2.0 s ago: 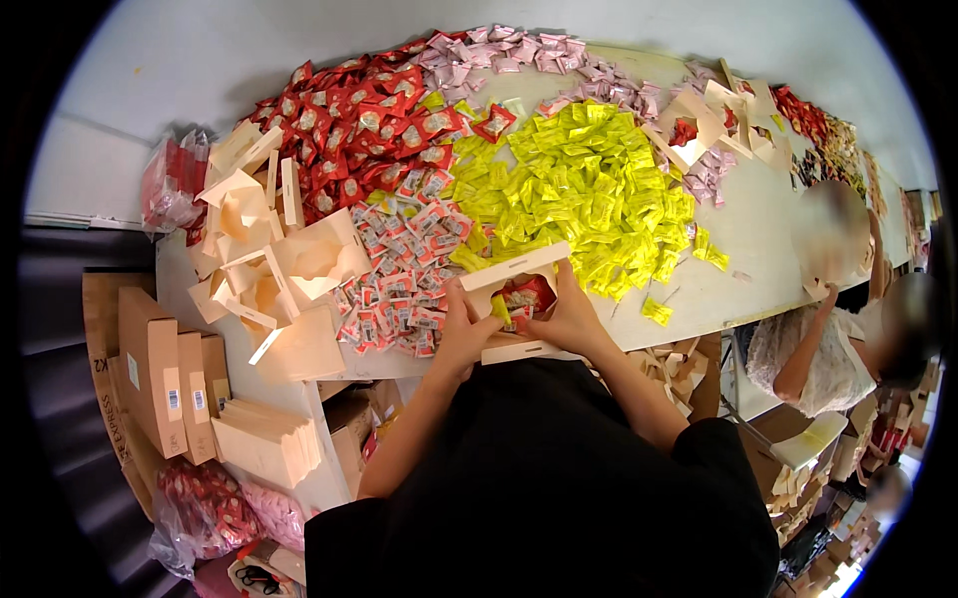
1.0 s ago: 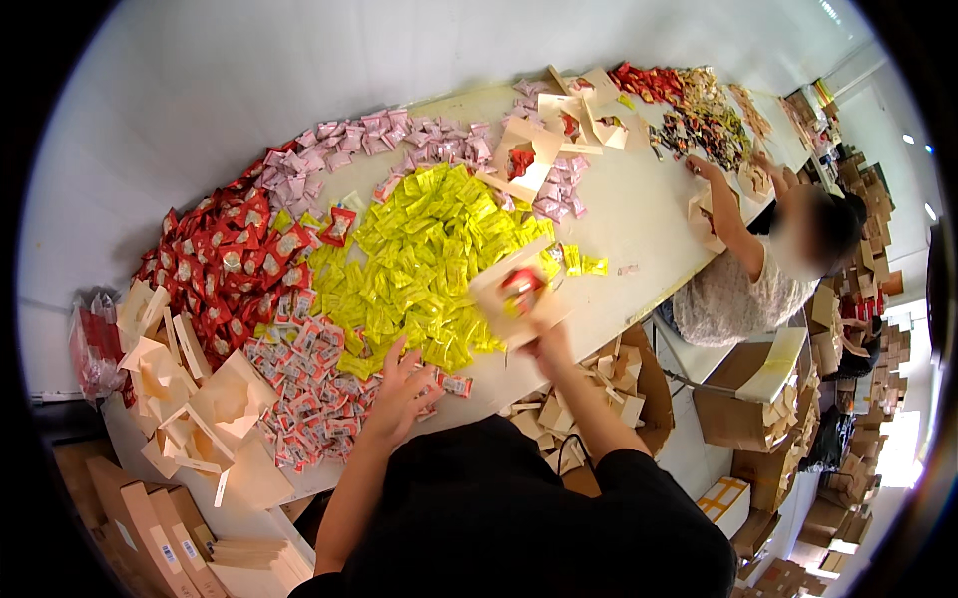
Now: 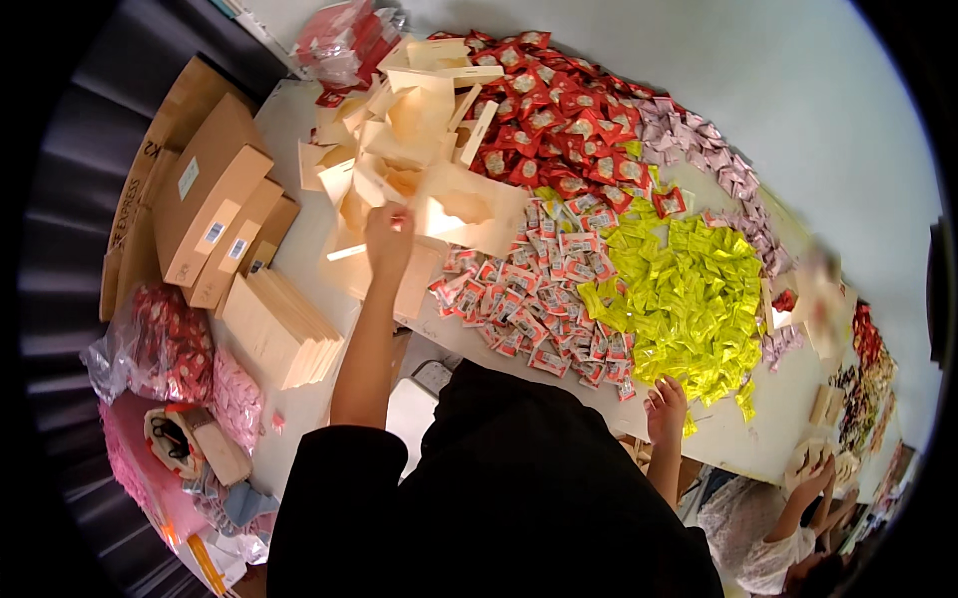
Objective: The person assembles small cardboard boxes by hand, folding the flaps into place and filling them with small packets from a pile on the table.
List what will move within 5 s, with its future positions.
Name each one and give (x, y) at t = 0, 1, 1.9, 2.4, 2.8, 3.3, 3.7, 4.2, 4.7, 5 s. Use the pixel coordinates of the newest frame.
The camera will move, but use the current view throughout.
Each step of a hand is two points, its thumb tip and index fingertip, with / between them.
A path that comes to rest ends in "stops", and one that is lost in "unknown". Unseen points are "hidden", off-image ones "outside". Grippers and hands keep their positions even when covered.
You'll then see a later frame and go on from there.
small tan cardboard box with cutout window: (467, 209) (426, 345) (430, 324) (436, 316) (443, 308) (450, 307) (448, 301) (541, 266) (561, 288) (566, 296)
handful of red, white and pink packets: hidden hidden (595, 209) (621, 210) (565, 196) (695, 182) (667, 161) (571, 250) (576, 269) (566, 284)
left hand: (409, 217)/(402, 204) (414, 337)/(402, 307) (415, 320)/(406, 284) (421, 312)/(407, 278) (426, 307)/(407, 265) (436, 308)/(415, 273) (431, 309)/(409, 277) (542, 266)/(520, 229) (553, 292)/(541, 246) (552, 298)/(545, 250)
right hand: (664, 385)/(667, 376) (496, 287)/(505, 262) (579, 210)/(597, 196) (605, 215)/(612, 194) (546, 213)/(561, 193) (679, 180)/(691, 166) (660, 173)/(670, 155) (573, 272)/(574, 226) (567, 274)/(587, 234) (565, 303)/(564, 271)

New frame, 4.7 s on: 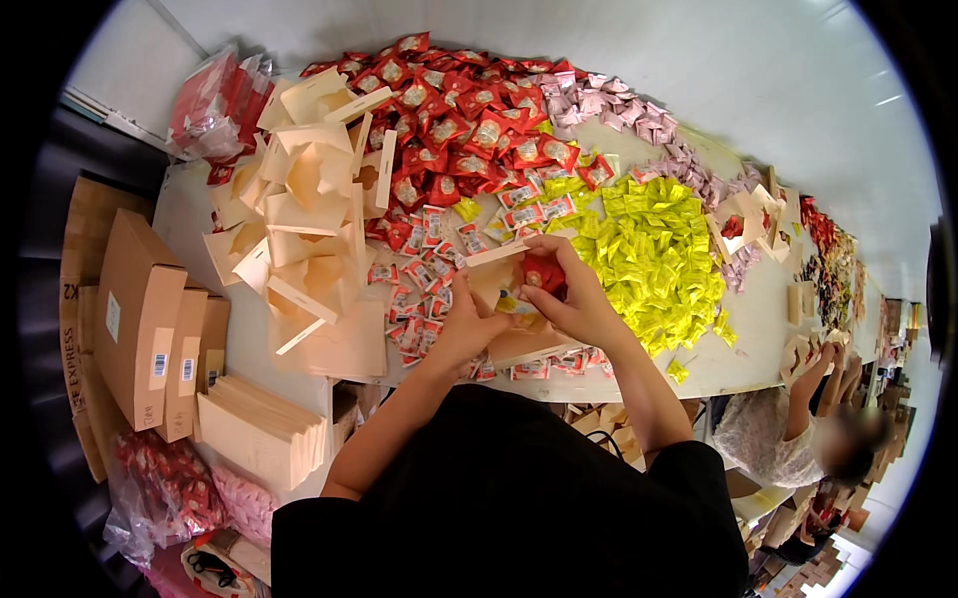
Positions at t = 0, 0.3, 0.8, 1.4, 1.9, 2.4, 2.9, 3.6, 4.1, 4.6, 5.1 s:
small tan cardboard box with cutout window: (516, 302) (525, 315) (603, 331) (747, 360) (744, 361) (732, 382) (744, 350) (738, 342) (716, 338) (735, 319) (790, 297)
handful of red, white and pink packets: (531, 289) (524, 304) (575, 309) (709, 339) (711, 346) (681, 377) (698, 340) (700, 333) (681, 332) (737, 320) hidden
left hand: (513, 314)/(483, 268) (514, 320)/(488, 271) (546, 329)/(527, 281) (682, 344)/(675, 297) (677, 341)/(672, 302) (670, 371)/(674, 335) (680, 341)/(675, 295) (687, 336)/(684, 289) (672, 344)/(655, 309) (674, 353)/(658, 319) (257, 225)/(246, 216)
right hand: (524, 298)/(530, 248) (529, 321)/(519, 294) (578, 331)/(577, 317) (705, 355)/(714, 346) (708, 372)/(711, 360) (678, 393)/(678, 376) (710, 354)/(712, 347) (709, 341)/(713, 330) (695, 382)/(692, 372) (727, 344)/(725, 341) (717, 291)/(715, 289)

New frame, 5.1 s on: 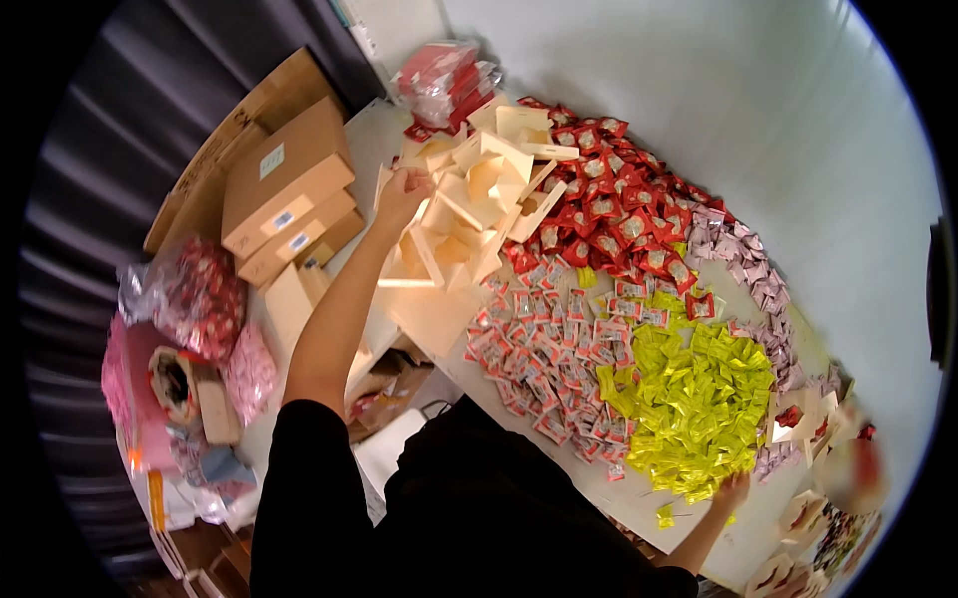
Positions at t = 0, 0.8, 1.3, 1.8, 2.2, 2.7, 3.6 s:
small tan cardboard box with cutout window: (424, 175) (404, 191) (414, 305) (476, 337) (498, 351) (504, 352) (598, 365)
handful of red, white and pink packets: hidden (608, 247) (554, 280) (744, 329) (741, 315) (741, 336) (732, 354)
left hand: (432, 185)/(426, 174) (385, 170)/(391, 170) (388, 266)/(404, 263) (457, 305)/(461, 292) (484, 322)/(482, 307) (489, 322)/(485, 306) (590, 366)/(572, 332)
right hand: (744, 473)/(744, 470) (601, 258)/(610, 238) (547, 289)/(563, 270) (736, 329)/(746, 324) (727, 316)/(729, 307) (735, 337)/(740, 327) (725, 336)/(736, 323)

